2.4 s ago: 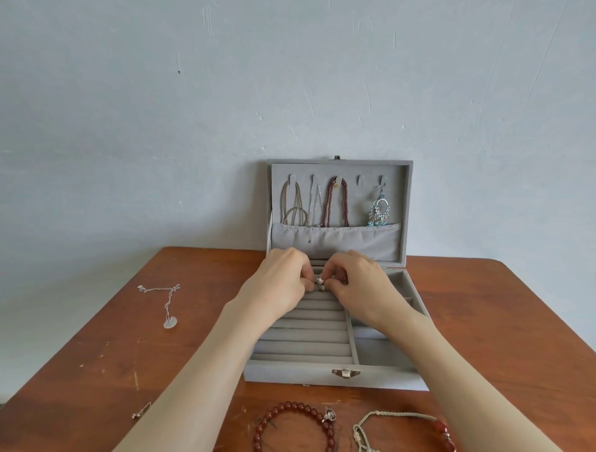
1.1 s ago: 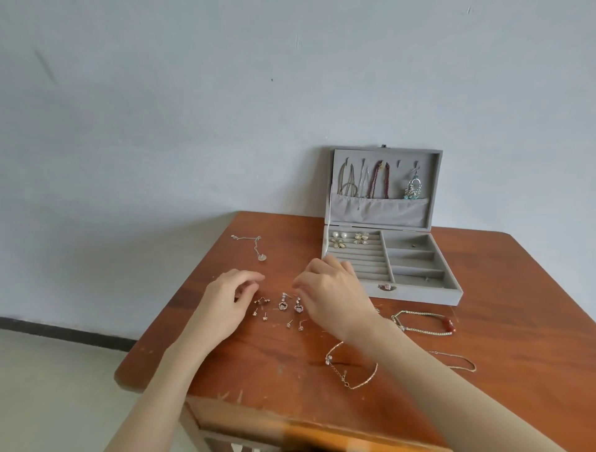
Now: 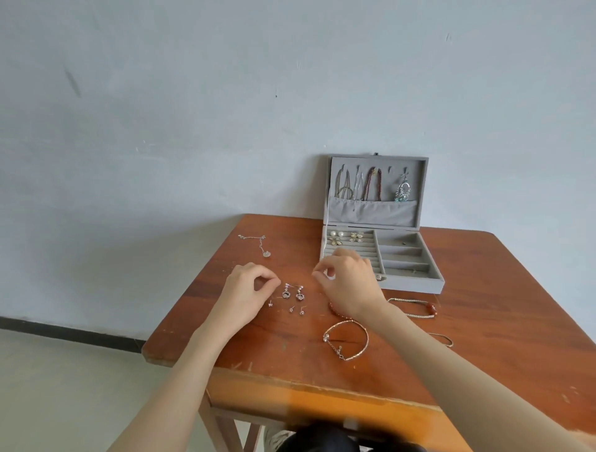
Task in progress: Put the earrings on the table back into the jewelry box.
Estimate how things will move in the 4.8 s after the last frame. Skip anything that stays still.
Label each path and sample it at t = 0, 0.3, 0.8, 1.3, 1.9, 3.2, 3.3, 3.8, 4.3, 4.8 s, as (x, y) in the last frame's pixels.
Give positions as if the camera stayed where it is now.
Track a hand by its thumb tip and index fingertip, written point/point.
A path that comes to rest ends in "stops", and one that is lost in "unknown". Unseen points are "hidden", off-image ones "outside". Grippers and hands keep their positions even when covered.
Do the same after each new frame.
silver ring drop earring: (286, 292) (286, 292) hidden hidden hidden (283, 293) (283, 289) (320, 265) (330, 260) (333, 255)
silver ring drop earring: (300, 294) hidden hidden hidden hidden (300, 295) (300, 295) (343, 256) (354, 260) (349, 254)
tiny stud earring: (279, 282) (331, 252) (353, 241) stops
tiny stud earring: (314, 273) (360, 257) (360, 242) stops
left hand: (279, 278)/(281, 283) (331, 247)/(331, 251) (354, 232)/(351, 239) (352, 235)/(353, 240) (353, 240)/(356, 235) (291, 281)/(293, 283) (290, 274)/(293, 276) (322, 251)/(325, 251) (330, 246)/(335, 249) (328, 239)/(332, 241)
right hand: (315, 267)/(311, 271) (361, 253)/(359, 258) (360, 240)/(358, 243) (356, 241)/(359, 244) (364, 241)/(352, 237) (300, 274)/(304, 277) (302, 273)/(304, 276) (346, 244)/(347, 245) (360, 247)/(351, 250) (350, 244)/(347, 244)

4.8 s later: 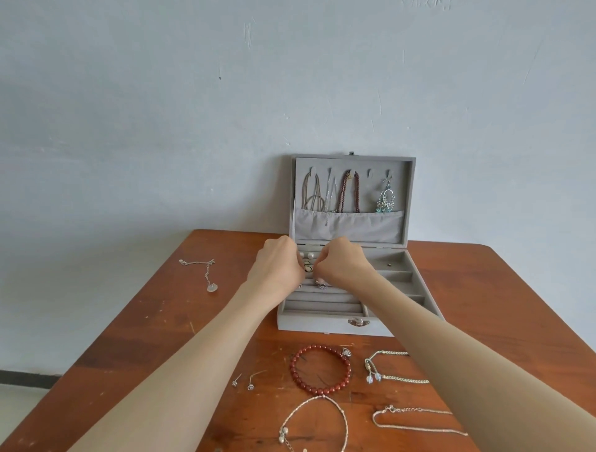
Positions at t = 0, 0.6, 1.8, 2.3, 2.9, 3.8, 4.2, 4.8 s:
small silver crystal earring: (236, 382) (236, 382) (236, 382) (236, 382) (236, 382) (236, 381) (284, 341) (323, 276)
small silver crystal earring: (250, 385) (250, 385) (250, 385) (250, 385) (250, 385) (248, 386) (316, 320) (335, 275)
left hand: (293, 265)/(299, 266) (296, 270)/(300, 267) (298, 272)/(305, 258) (252, 318)/(266, 305) (230, 381)/(229, 362) (234, 391)/(234, 385) (280, 334)/(284, 340) (324, 271)/(323, 276)
right hand: (322, 269)/(318, 268) (325, 266)/(314, 263) (314, 275)/(302, 265) (296, 309)/(283, 298) (238, 370)/(232, 366) (253, 381)/(265, 403) (315, 308)/(316, 314) (329, 270)/(331, 273)

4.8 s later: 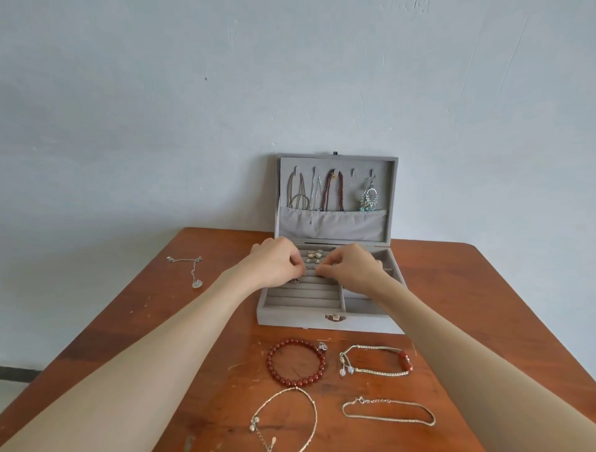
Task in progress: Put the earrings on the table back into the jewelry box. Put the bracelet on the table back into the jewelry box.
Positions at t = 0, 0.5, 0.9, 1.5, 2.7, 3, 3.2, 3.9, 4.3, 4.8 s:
red bead bracelet: (296, 362) (296, 362) (296, 362) (296, 362) (348, 270) (368, 252) (366, 257) (367, 262) stops
left hand: (306, 267)/(306, 273) (312, 272)/(310, 274) (299, 267)/(314, 263) (294, 348)/(311, 341) (324, 261)/(328, 260) (351, 238)/(351, 240) (347, 243)/(349, 245) (365, 259)/(368, 249) (359, 357)/(367, 347) (375, 365)/(377, 343)
right hand: (312, 267)/(314, 270) (313, 268)/(319, 270) (320, 267)/(314, 266) (323, 351)/(311, 348) (368, 266)/(370, 265) (386, 244)/(386, 242) (382, 246)/(380, 247) (390, 261)/(383, 251) (391, 355)/(383, 356) (391, 341)/(386, 345)

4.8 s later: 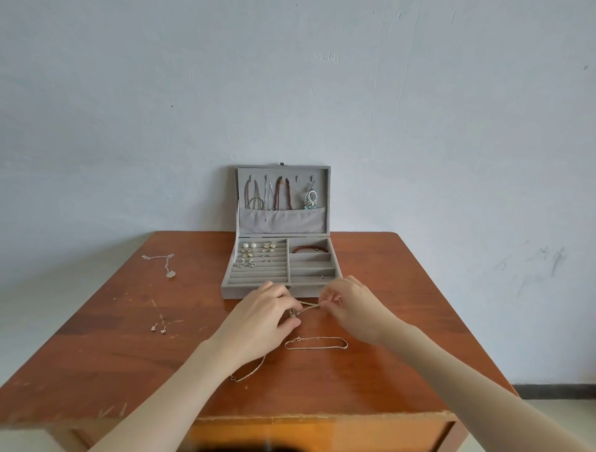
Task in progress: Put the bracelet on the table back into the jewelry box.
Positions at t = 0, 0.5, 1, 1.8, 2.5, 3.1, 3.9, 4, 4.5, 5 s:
cream cord bracelet with red bead: (306, 308) (316, 274) (313, 257) (312, 263) stops
silver snake chain bracelet: (317, 343) (317, 343) (317, 343) (317, 343) (311, 343) (321, 330) (314, 273) (313, 278) stops
thin silver charm bracelet: (249, 368) (249, 368) (249, 368) (249, 368) (249, 368) (249, 368) (249, 368) (249, 368) (249, 368) (245, 354)
left hand: (306, 312)/(309, 300) (300, 269)/(308, 268) (302, 246)/(301, 248) (300, 254)/(301, 241) (303, 340)/(296, 335) (310, 313)/(314, 327) (301, 263)/(299, 263) (302, 264)/(301, 265) (297, 267)/(299, 261) (246, 337)/(240, 336)
right hand: (320, 298)/(317, 302) (323, 271)/(324, 272) (323, 250)/(321, 251) (326, 256)/(321, 252) (325, 346)/(320, 340) (331, 338)/(330, 344) (329, 261)/(333, 271) (326, 265)/(333, 272) (328, 269)/(329, 270) (291, 334)/(287, 331)

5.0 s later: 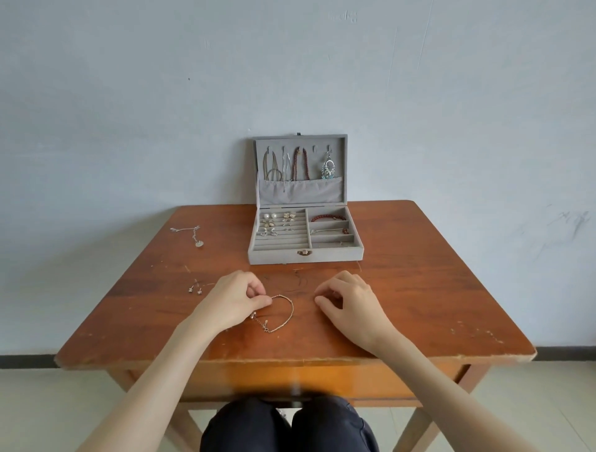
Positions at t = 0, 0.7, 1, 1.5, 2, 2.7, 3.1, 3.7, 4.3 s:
thin silver charm bracelet: (273, 312) (305, 301) (320, 260) (333, 227) (330, 229) (325, 227) stops
silver necklace with round pendant: (193, 235) (193, 235) (193, 235) (193, 235) (193, 235) (193, 235) (192, 232) (214, 216) (321, 177)
left hand: (274, 296)/(269, 295) (310, 284)/(307, 289) (307, 254)/(308, 255) (324, 222)/(321, 224) (317, 218)/(318, 216) (174, 257)/(175, 240) (172, 252)/(173, 235) (220, 227)/(227, 220) (296, 123)/(300, 147)
right hand: (316, 292)/(311, 290) (321, 290)/(318, 296) (334, 253)/(335, 256) (346, 221)/(346, 223) (346, 218)/(343, 220) (205, 241)/(207, 244) (198, 239)/(204, 240) (216, 217)/(210, 211) (342, 225)/(333, 218)

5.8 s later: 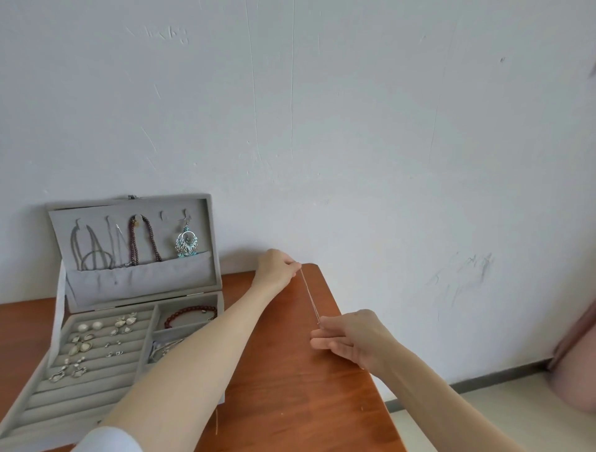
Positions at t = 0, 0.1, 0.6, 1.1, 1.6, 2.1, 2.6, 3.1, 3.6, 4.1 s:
silver necklace with round pendant: (310, 294) (313, 298) (317, 305) (310, 297) stops
silver star dangle earring: outside outside outside outside outside outside outside outside (297, 444) (332, 354)
silver star dangle earring: outside outside outside outside outside outside outside outside (316, 405) (337, 354)
left hand: (295, 265)/(296, 274) (300, 269)/(300, 277) (303, 271)/(299, 271) (209, 336)/(221, 306) outside outside outside outside (297, 442)/(290, 445) (330, 348)/(327, 352)
right hand: (317, 323)/(317, 326) (319, 323)/(321, 329) (332, 322)/(333, 327) (263, 352)/(265, 333) outside outside outside outside (318, 409)/(311, 412) (341, 357)/(333, 355)

